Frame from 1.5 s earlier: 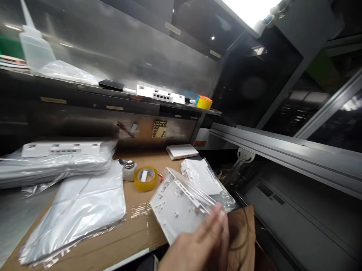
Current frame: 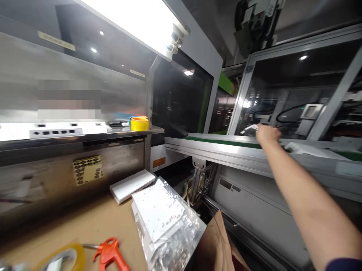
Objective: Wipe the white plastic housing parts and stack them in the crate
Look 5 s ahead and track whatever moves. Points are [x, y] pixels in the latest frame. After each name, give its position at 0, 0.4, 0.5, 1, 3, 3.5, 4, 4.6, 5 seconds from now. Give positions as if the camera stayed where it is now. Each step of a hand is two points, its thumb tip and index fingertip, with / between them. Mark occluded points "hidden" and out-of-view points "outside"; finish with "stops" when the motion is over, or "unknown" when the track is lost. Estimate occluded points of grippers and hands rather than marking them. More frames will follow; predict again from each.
white plastic housing: [253, 129] [184, 162] outside hidden hidden hidden hidden hidden hidden
right hand: [253, 128]/[256, 129] [215, 177]/[213, 160] outside/[125, 262] unknown

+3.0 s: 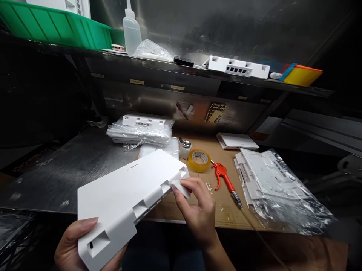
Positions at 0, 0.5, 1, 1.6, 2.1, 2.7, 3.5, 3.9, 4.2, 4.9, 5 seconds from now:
white plastic housing: [131, 200] [130, 202] [142, 196] [142, 190] [151, 190] [161, 193] [149, 192] [122, 196] [120, 194] [126, 194] [125, 195]
small white wiping sponge: [182, 188] [177, 190] [228, 192] [129, 228] [125, 236] [173, 214] [164, 202] [196, 140] [192, 143] [189, 141] [188, 141]
left hand: [97, 214]/[98, 191] [95, 221]/[103, 195] [104, 202]/[109, 182] [116, 184]/[136, 169] [129, 185]/[148, 171] [125, 181]/[139, 174] [124, 183]/[138, 173] [93, 192]/[102, 177] [91, 192]/[100, 178] [97, 189]/[108, 176] [96, 190]/[108, 177]
right hand: [179, 190]/[178, 184] [179, 192]/[175, 186] [226, 191]/[227, 187] [138, 232]/[130, 226] [138, 235]/[128, 227] [171, 216]/[169, 211] [165, 204]/[172, 187] [199, 138]/[197, 136] [191, 143]/[189, 142] stops

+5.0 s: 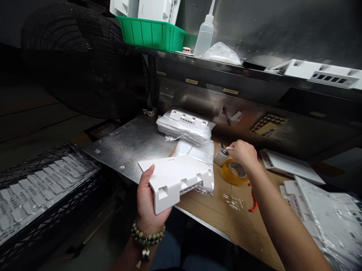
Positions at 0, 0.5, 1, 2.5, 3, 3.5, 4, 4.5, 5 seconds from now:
white plastic housing: [174, 178] [176, 179] [186, 182] [191, 175] [189, 183] [187, 190] [208, 193] [216, 186] [200, 180]
small white wiping sponge: [230, 148] [205, 171] [172, 205] [287, 221] [257, 208] [241, 191] [258, 194] [277, 211] [207, 212]
left hand: [155, 165]/[164, 158] [157, 166]/[169, 158] [172, 169]/[185, 162] [144, 163]/[169, 156] unknown
right hand: [230, 149]/[229, 149] [208, 173]/[207, 167] [181, 214]/[175, 205] [296, 221]/[285, 218] [261, 204]/[252, 204] [245, 192]/[235, 189] [268, 191]/[256, 192] [286, 209]/[268, 207] [207, 214]/[207, 203]

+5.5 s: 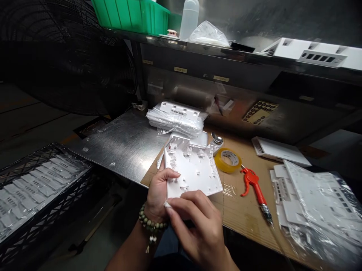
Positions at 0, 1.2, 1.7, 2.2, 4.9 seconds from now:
white plastic housing: [191, 170] [161, 176] [162, 185] [183, 197] [99, 223]
small white wiping sponge: [169, 204] [227, 194] [241, 180] [238, 167] hidden
left hand: [180, 175]/[177, 147] [133, 175]/[135, 155] [130, 188]/[131, 164] [153, 201]/[161, 168] [109, 224]/[107, 218]
right hand: [176, 210]/[172, 204] [225, 195]/[223, 189] [243, 184]/[241, 178] [242, 171]/[242, 166] unknown

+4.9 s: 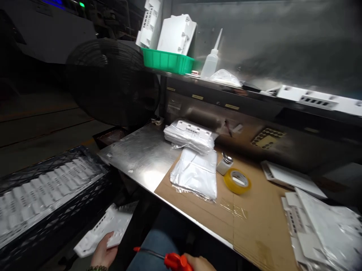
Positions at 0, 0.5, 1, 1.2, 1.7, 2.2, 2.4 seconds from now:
white plastic housing: [107, 228] [142, 222] [185, 215] [222, 222] [256, 233] [244, 231] [224, 234]
clear plastic bag: [195, 173] [195, 173] [195, 173] [195, 173] [202, 169] [199, 171] [204, 170]
orange air blow gun: hidden [256, 233] [284, 204] stops

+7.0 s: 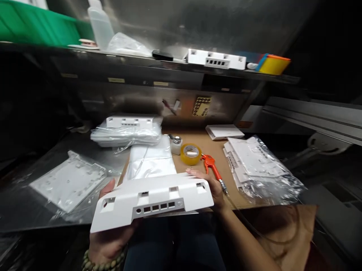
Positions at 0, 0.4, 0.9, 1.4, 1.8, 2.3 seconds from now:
white plastic housing: [153, 200] [159, 200] [160, 196] [154, 199] [155, 199] [164, 195]
left hand: [109, 186]/[134, 175] [112, 186]/[135, 177] [92, 205]/[122, 183] [86, 206]/[125, 178] [105, 198]/[120, 184] [145, 191]/[136, 179]
right hand: [197, 186]/[194, 174] [184, 196]/[188, 176] [209, 189]/[206, 175] [212, 192]/[206, 179] [207, 196]/[202, 181] [198, 195]/[201, 178]

